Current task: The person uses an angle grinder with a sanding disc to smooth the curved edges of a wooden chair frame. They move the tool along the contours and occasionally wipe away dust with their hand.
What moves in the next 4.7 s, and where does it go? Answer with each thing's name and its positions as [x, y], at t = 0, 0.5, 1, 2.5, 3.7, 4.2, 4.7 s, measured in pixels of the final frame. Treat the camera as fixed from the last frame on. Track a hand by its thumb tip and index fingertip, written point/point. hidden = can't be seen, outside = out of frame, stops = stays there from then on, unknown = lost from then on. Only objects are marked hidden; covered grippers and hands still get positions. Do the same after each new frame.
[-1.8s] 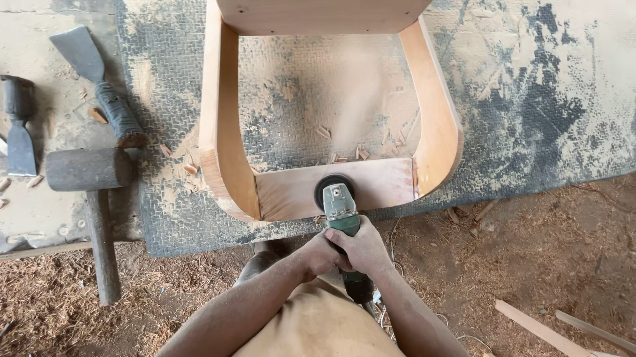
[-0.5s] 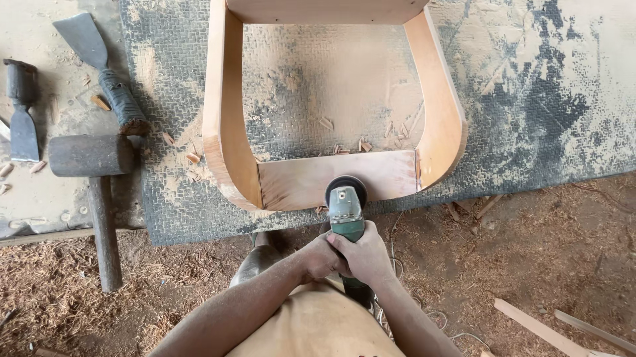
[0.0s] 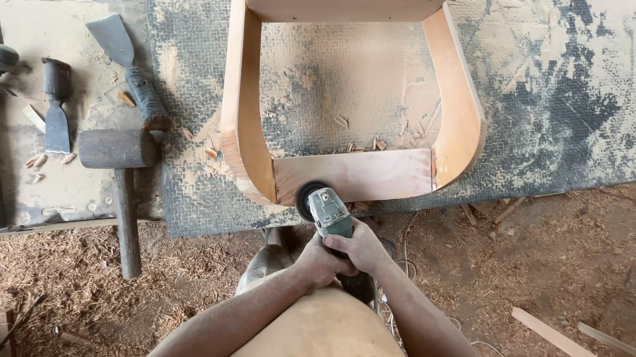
green angle grinder with sanding disc: [335, 227] [386, 230] [390, 230] [336, 204] [363, 210] [372, 220] [383, 219]
left hand: [355, 273]/[353, 238] [329, 229]/[325, 194] [343, 245]/[341, 191] [355, 254]/[341, 218] [375, 258]/[377, 231] [377, 268]/[383, 249] [387, 266]/[396, 244]
right hand: [325, 240]/[328, 228] [370, 236]/[381, 228] [374, 234]/[381, 228] [322, 212]/[332, 205] [350, 222]/[366, 212] [358, 229]/[375, 222] [369, 224]/[385, 222]

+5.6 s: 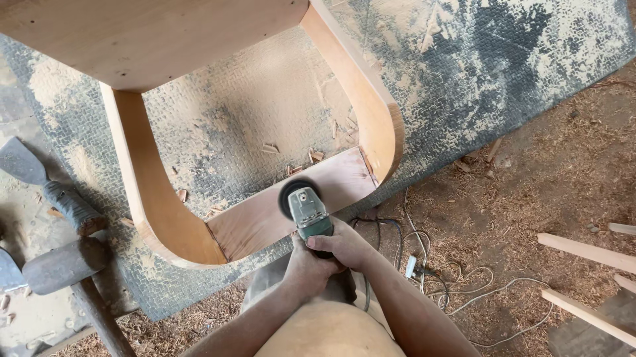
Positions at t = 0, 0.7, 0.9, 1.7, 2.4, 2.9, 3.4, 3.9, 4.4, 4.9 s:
green angle grinder with sanding disc: [315, 227] [342, 217] [341, 221] [315, 239] [349, 228] [329, 241] [330, 217] [338, 204] [326, 210] [306, 224]
left hand: [346, 266]/[317, 235] [354, 270]/[364, 259] [349, 276]/[369, 267] [346, 276]/[314, 251] [364, 278]/[364, 242] [355, 289]/[355, 258] [355, 264]/[345, 226] [358, 253]/[356, 230] [353, 255]/[318, 223] [343, 262]/[308, 234]
right hand: [309, 242]/[306, 224] [328, 230]/[349, 217] [329, 235]/[348, 220] [310, 255]/[303, 237] [335, 241]/[354, 226] [322, 255]/[322, 238] [319, 231]/[334, 215] [325, 216]/[341, 203] [317, 224]/[319, 208] [299, 238]/[295, 225]

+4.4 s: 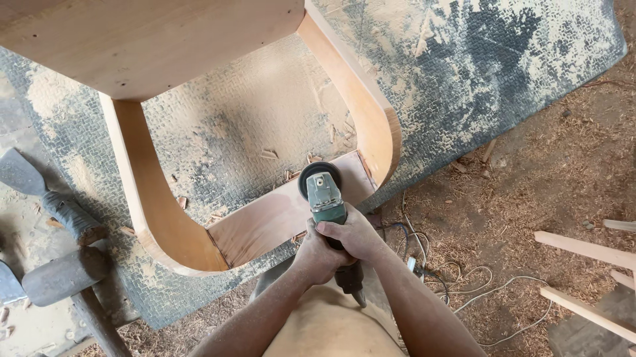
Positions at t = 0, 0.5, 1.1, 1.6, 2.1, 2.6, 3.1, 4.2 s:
green angle grinder with sanding disc: [329, 212] [309, 226] [341, 202] [325, 207] [324, 212] [342, 206] [306, 218] [333, 214]
left hand: [356, 257]/[321, 225] [346, 265]/[311, 236] [363, 253]/[359, 227] [353, 249]/[317, 219] [351, 259]/[342, 228] [364, 255]/[363, 232] [335, 260]/[300, 233] [354, 264]/[340, 227]
right hand: [320, 227]/[322, 210] [302, 240]/[298, 227] [329, 214]/[348, 205] [315, 219]/[318, 204] [315, 227]/[328, 214] [330, 219]/[348, 207] [297, 233]/[300, 216] [322, 226]/[334, 214]

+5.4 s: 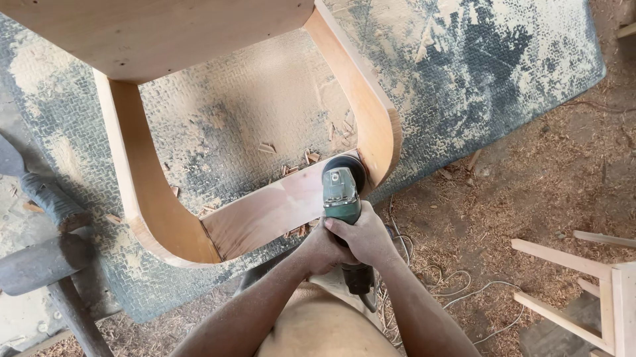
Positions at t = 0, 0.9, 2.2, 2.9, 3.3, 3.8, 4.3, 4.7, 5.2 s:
green angle grinder with sanding disc: [343, 210] [339, 209] [301, 223] [344, 218] [339, 220] [313, 228] [341, 226] [340, 229] [308, 242]
left hand: [357, 261]/[359, 239] [357, 262]/[359, 234] [331, 265]/[293, 232] [358, 271]/[363, 243] [355, 271]/[348, 232] [339, 274]/[301, 238] [359, 277]/[358, 239] [359, 279]/[346, 235] [331, 286]/[296, 252]
right hand: [327, 221]/[346, 210] [325, 222]/[345, 211] [293, 235]/[292, 218] [330, 231]/[348, 220] [326, 233]/[338, 221] [306, 241]/[305, 226] [327, 240]/[344, 228] [328, 244]/[343, 231] [301, 255]/[301, 237]

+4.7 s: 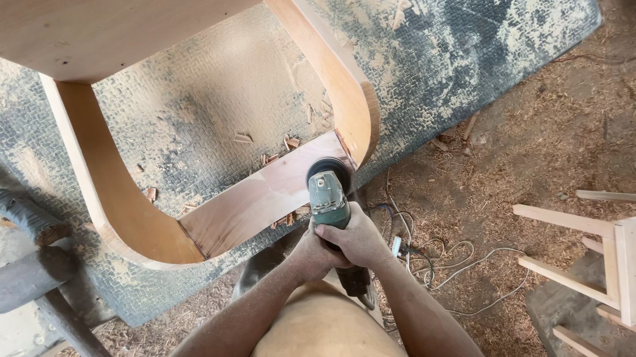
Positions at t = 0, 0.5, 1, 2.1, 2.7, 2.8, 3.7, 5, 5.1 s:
green angle grinder with sanding disc: [331, 214] [300, 230] [320, 221] [296, 243] [322, 191] [322, 189] [318, 195] [281, 209] [278, 216]
left hand: [354, 263]/[339, 219] [328, 273]/[290, 241] [344, 272]/[327, 222] [320, 281]/[284, 256] [348, 243]/[340, 208] [347, 242]/[344, 213] [347, 248]/[331, 208] [316, 247]/[274, 228] [317, 252]/[273, 226]
right hand: [320, 230]/[336, 216] [293, 244]/[294, 226] [310, 241]/[326, 223] [291, 259]/[281, 244] [307, 204]/[328, 191] [307, 202]/[328, 189] [308, 212]/[323, 195] [276, 220]/[270, 215] [276, 226]/[267, 221]

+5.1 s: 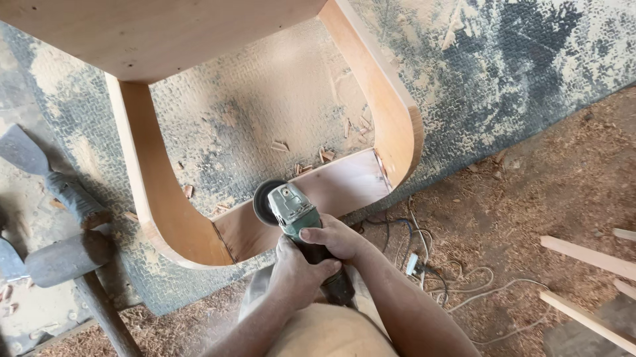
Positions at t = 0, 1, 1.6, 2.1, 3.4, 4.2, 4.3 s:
green angle grinder with sanding disc: [301, 222] [339, 199] [319, 203] [301, 220] [328, 212] [522, 274] [564, 284]
left hand: [337, 263]/[295, 231] [364, 249]/[334, 205] [345, 249]/[310, 218] [332, 264]/[289, 237] [355, 261]/[314, 223] [401, 223]/[361, 167] [429, 222]/[392, 162]
right hand: [300, 233]/[289, 225] [326, 208]/[335, 198] [313, 213]/[311, 201] [300, 229]/[287, 221] [320, 222]/[318, 210] [500, 279]/[491, 243] [545, 268]/[537, 237]

